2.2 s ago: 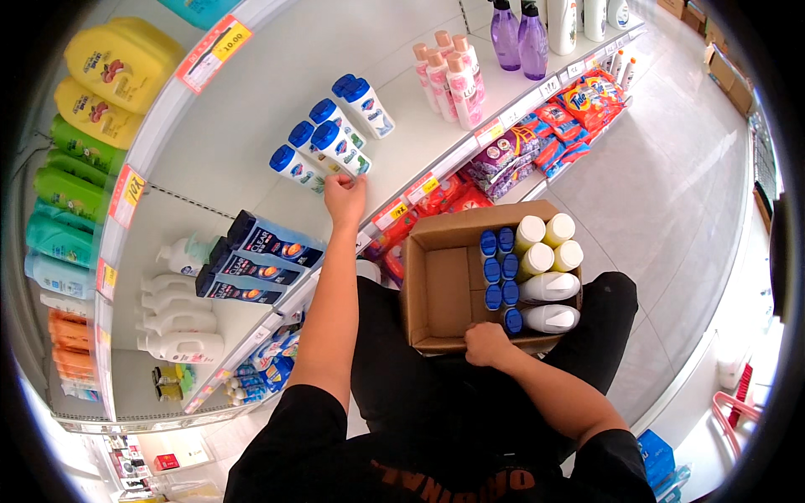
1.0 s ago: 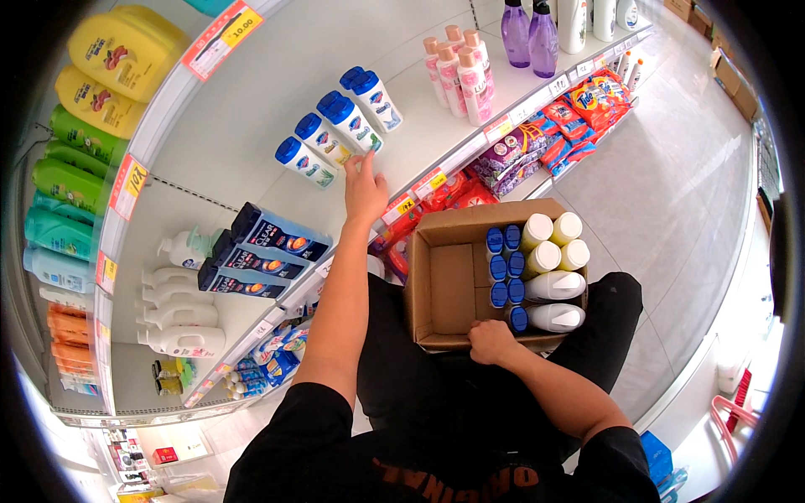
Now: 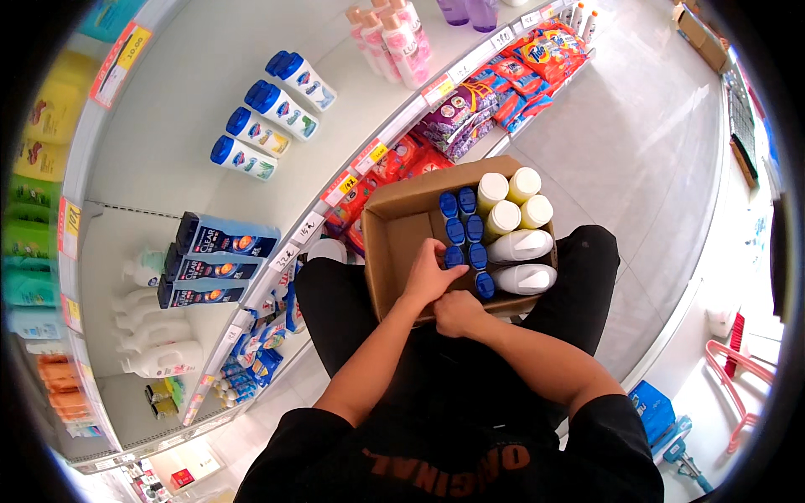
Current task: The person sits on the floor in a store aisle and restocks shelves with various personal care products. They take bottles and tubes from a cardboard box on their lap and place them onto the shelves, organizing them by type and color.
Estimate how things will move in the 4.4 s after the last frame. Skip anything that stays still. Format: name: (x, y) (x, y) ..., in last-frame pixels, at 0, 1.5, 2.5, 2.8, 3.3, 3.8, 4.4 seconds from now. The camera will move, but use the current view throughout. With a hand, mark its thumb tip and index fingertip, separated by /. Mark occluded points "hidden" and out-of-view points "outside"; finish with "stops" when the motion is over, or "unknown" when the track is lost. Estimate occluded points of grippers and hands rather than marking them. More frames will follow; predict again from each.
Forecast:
white bottle with blue cap: (453, 258) (322, 119) (325, 96) (324, 94) (324, 90) stops
left hand: (460, 267)/(441, 248) (316, 108)/(297, 98) (346, 127)/(338, 134) (347, 130)/(337, 129) (358, 133)/(349, 117) (356, 131)/(344, 112) (449, 250)/(459, 236)

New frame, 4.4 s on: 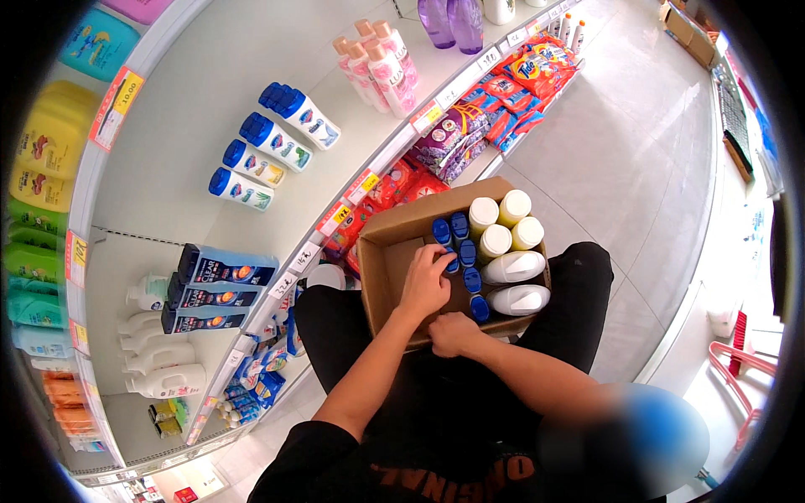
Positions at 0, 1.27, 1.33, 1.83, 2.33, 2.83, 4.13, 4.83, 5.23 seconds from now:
white bottle with blue cap: (449, 263) (272, 223) (269, 223) (267, 198) (258, 199) (254, 197) (234, 198) stops
white bottle with blue cap: (441, 233) (441, 233) (441, 233) (441, 233) (441, 233) (441, 233) (442, 237) (432, 252) (412, 262)
left hand: (444, 273)/(452, 259) (276, 224)/(243, 218) (272, 222)/(239, 217) (285, 200)/(259, 199) (281, 211)/(258, 211) (283, 207)/(276, 218) (426, 248)/(431, 224) (426, 268)/(415, 253) (409, 254)/(393, 236)

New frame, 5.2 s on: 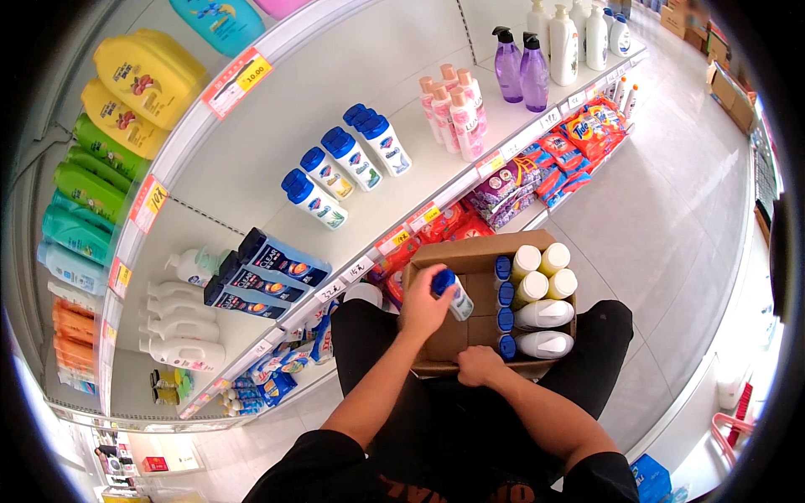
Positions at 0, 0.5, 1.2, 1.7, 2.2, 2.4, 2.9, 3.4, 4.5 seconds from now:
white bottle with blue cap: (453, 294) (337, 231) (332, 218) (328, 216) stops
white bottle with blue cap: (502, 268) (502, 268) (502, 268) (502, 268) (502, 268) (502, 268) (503, 269) (473, 284) (387, 187)
left hand: (452, 287)/(440, 268) (330, 230)/(315, 220) (358, 231)/(335, 225) (350, 232)/(324, 224) (346, 239)/(313, 227) (389, 257)/(362, 239) (485, 293)/(503, 266) (462, 296)/(442, 278) (378, 191)/(361, 175)

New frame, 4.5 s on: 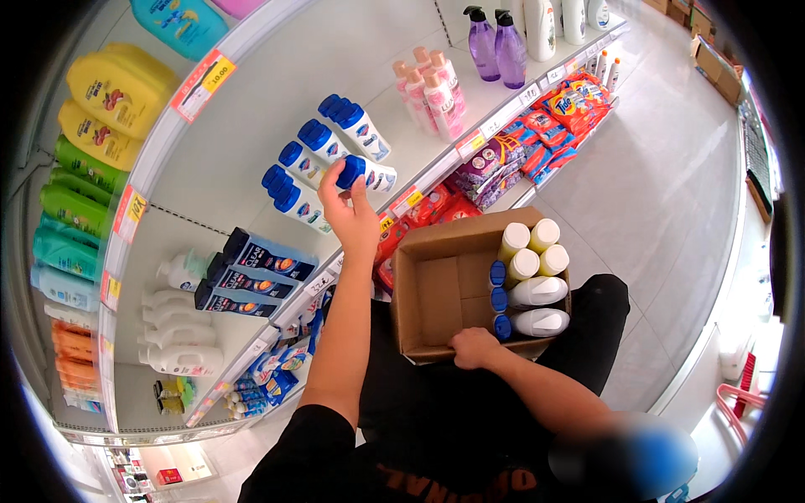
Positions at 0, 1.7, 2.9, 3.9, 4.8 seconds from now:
white bottle with blue cap: (367, 175) (381, 140) (374, 142) stops
white bottle with blue cap: (497, 273) (497, 273) (499, 271) (417, 225) (355, 165)
left hand: (359, 179)/(340, 164) (393, 169)/(383, 170) (508, 278)/(504, 259) (407, 226)/(384, 207) (371, 191)/(352, 182)

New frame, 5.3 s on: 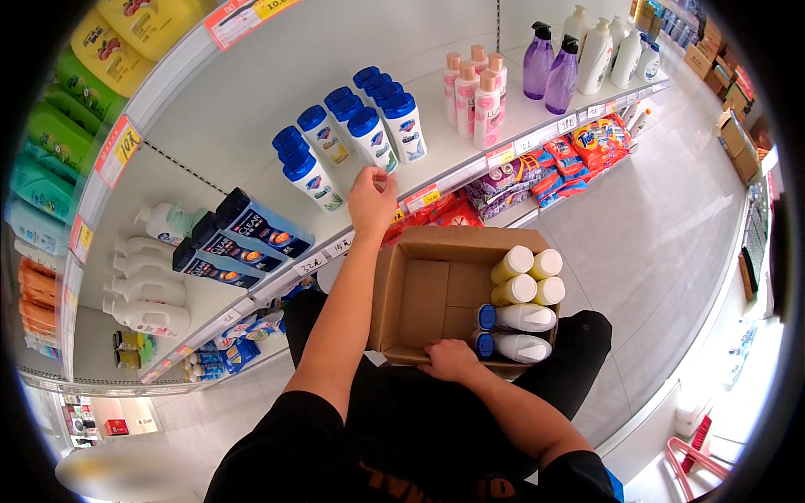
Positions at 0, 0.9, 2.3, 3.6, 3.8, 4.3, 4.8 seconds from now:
white bottle with blue cap: (484, 317) (484, 317) (486, 317) (412, 235) (364, 191) (355, 179) (353, 176)
left hand: (393, 176)/(382, 175) (400, 184)/(384, 164) (476, 322)/(491, 302) (413, 243)/(394, 215) (371, 198)/(349, 174) (363, 183)/(323, 155) (371, 202)/(350, 206)

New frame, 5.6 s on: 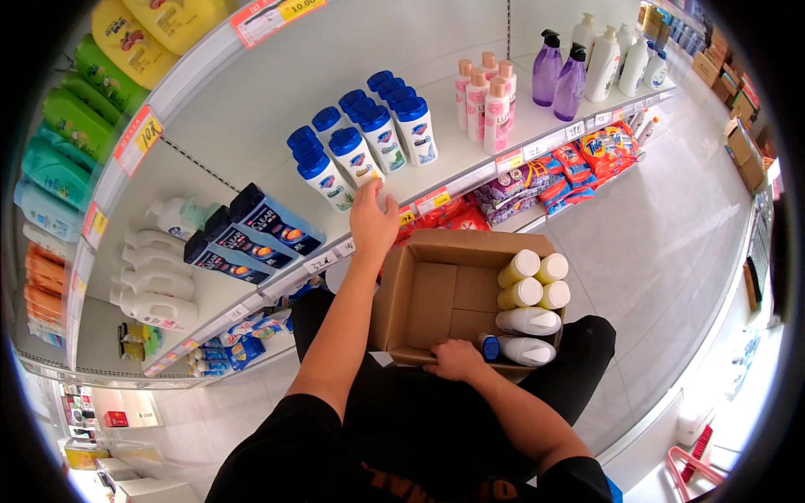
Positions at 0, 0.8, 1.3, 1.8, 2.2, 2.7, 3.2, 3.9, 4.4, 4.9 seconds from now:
white bottle with blue cap: (357, 158) (344, 147) stops
white bottle with blue cap: (489, 347) (489, 347) (489, 347) (476, 336) (466, 332) (448, 292) (435, 160) (420, 151) (420, 144) (426, 139)
left hand: (389, 198)/(380, 183) (392, 192)/(380, 175) (479, 318)/(482, 305) (472, 341)/(486, 325) (453, 335)/(457, 321) (446, 299)/(446, 268) (419, 161)/(415, 131) (415, 149)/(400, 117) (427, 165)/(414, 155) (435, 187)/(421, 187)

